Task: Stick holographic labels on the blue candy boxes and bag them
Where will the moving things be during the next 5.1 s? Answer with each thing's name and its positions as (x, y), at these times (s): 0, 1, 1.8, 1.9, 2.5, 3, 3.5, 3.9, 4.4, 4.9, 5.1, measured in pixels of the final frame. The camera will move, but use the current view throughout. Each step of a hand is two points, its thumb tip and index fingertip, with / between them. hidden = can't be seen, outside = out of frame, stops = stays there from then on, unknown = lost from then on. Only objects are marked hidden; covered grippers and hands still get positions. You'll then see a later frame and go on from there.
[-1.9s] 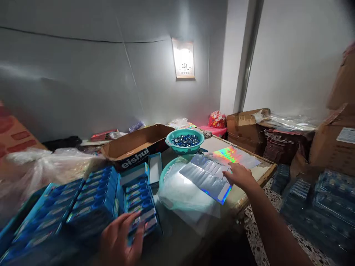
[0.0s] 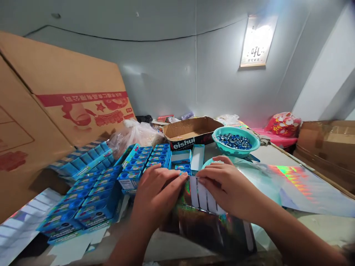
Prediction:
holographic label sheet: (210, 214) (214, 202) (245, 184) (245, 184) (245, 184) (245, 184) (239, 186) (237, 192) (234, 204) (230, 216) (224, 210)
small holographic label: (194, 191) (199, 199) (186, 180) (186, 179) (186, 183) hidden hidden hidden hidden hidden hidden
small holographic label: hidden hidden hidden hidden hidden hidden hidden hidden (209, 178) (208, 186) (202, 175)
left hand: (179, 181)/(187, 177) (195, 217)/(193, 219) (187, 176)/(177, 178) (187, 175)/(175, 176) (184, 182)/(179, 179) (181, 185)/(185, 186) (178, 185)/(182, 188) (181, 188)/(184, 189) (198, 175)/(204, 158) (196, 183)/(201, 177) (195, 189)/(199, 187)
right hand: (202, 176)/(198, 186) (228, 170)/(221, 172) (190, 181)/(187, 179) (191, 180)/(190, 181) (194, 184)/(188, 177) (197, 189)/(188, 169) (245, 179)/(248, 176) (245, 181)/(245, 175) (226, 175)/(214, 172) (224, 182)/(213, 183) (229, 176)/(216, 174)

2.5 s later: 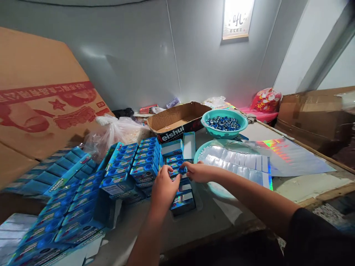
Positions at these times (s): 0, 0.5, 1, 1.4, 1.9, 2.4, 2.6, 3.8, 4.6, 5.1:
holographic label sheet: (236, 166) (236, 166) (233, 167) (231, 173) (234, 199) (230, 212) (223, 204) (237, 164) stops
small holographic label: (180, 175) hidden hidden hidden hidden hidden hidden (180, 182) stops
small holographic label: hidden hidden hidden hidden (216, 172) (215, 186) (204, 173) (178, 166) (181, 168) hidden
left hand: (178, 174)/(172, 172) (175, 178)/(180, 178) (171, 179)/(177, 180) (175, 181)/(178, 181) (190, 168)/(195, 150) (188, 178)/(193, 171) (189, 183)/(193, 182) (177, 161)/(174, 163) (177, 166)/(174, 164) (172, 169)/(174, 166)
right hand: (188, 174)/(181, 168) (192, 178)/(180, 160) (237, 160)/(239, 156) (237, 161)/(236, 155) (221, 163)/(207, 162) (220, 173)/(208, 175) (224, 165)/(210, 165) (179, 165)/(182, 163) (188, 168)/(179, 161) (188, 168)/(182, 156)

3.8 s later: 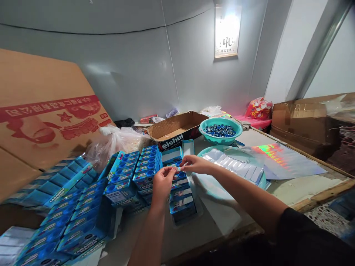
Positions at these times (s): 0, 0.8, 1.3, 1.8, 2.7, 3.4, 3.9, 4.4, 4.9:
holographic label sheet: (234, 167) (234, 167) (234, 167) (226, 172) (227, 173) (236, 188) (239, 174) (244, 170) (244, 170)
small holographic label: hidden hidden hidden hidden hidden (202, 169) (178, 167) (178, 162) (180, 163)
left hand: (177, 166)/(175, 169) (177, 171)/(174, 170) (172, 174)/(174, 172) (174, 173)/(176, 174) (192, 171)/(194, 164) (188, 171)/(192, 164) (174, 167)/(171, 170) (177, 158)/(174, 161) (177, 165)/(170, 160)
right hand: (179, 170)/(182, 168) (187, 174)/(179, 167) (188, 173)/(182, 163) (229, 164)/(233, 162) (218, 149)/(218, 150) (205, 160)/(205, 165) (229, 148)/(228, 150) (177, 160)/(180, 164) (183, 166)/(181, 162)

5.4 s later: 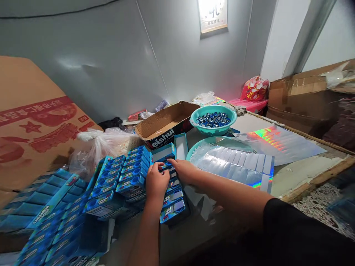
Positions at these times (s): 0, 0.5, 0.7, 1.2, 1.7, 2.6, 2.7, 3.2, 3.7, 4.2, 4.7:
holographic label sheet: (235, 167) (229, 170) (228, 171) (231, 193) (230, 192) (231, 159) (231, 159) (231, 159) (231, 159) (231, 159) (221, 166)
small holographic label: hidden hidden hidden (188, 167) (185, 166) (162, 164) (162, 161) (161, 156) (163, 160) hidden hidden
left hand: (164, 170)/(163, 165) (164, 170)/(167, 175) (163, 171)/(167, 171) (179, 159)/(179, 146) (178, 168)/(177, 163) (163, 159)/(160, 163) (163, 157)/(161, 161) (161, 157)/(157, 156) (163, 162)/(160, 156) (164, 161)/(167, 161) (162, 161)/(165, 158)
right hand: (175, 172)/(167, 160) (226, 148)/(229, 151) (225, 154)/(227, 152) (210, 152)/(202, 159) (206, 156)/(203, 166) (180, 152)/(181, 150) (168, 158)/(170, 160) (170, 157)/(167, 152) (170, 162)/(169, 159) unknown

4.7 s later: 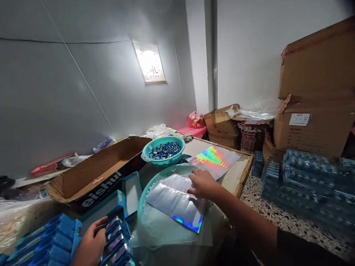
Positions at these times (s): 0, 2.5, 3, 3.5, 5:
holographic label sheet: (177, 199) hidden hidden (225, 165) (225, 165)

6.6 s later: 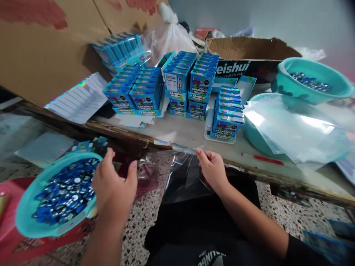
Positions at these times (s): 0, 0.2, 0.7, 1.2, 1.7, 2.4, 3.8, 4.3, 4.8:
clear plastic bag: (166, 171) (161, 169) (164, 170) (146, 173) (162, 175) (168, 178) (173, 176) (170, 175) (168, 173)
tray with a row of blue candy boxes: (227, 115) (227, 115) (227, 115) (227, 115) (227, 115) (227, 115) (227, 115) (225, 113) (231, 123)
left hand: (142, 161)/(128, 151) (176, 179)/(175, 167) (167, 183)/(167, 178) (155, 183)/(156, 189) (170, 191)/(173, 188) (189, 206)/(196, 204) (146, 181)/(152, 178) unknown
right hand: (194, 148)/(202, 166) (184, 150)/(188, 166) (170, 166)/(169, 177) (159, 201)/(161, 202) (166, 172)/(155, 171) (166, 176)/(154, 164) (229, 161)/(221, 160) (224, 131)/(216, 123) (239, 139)/(220, 139)

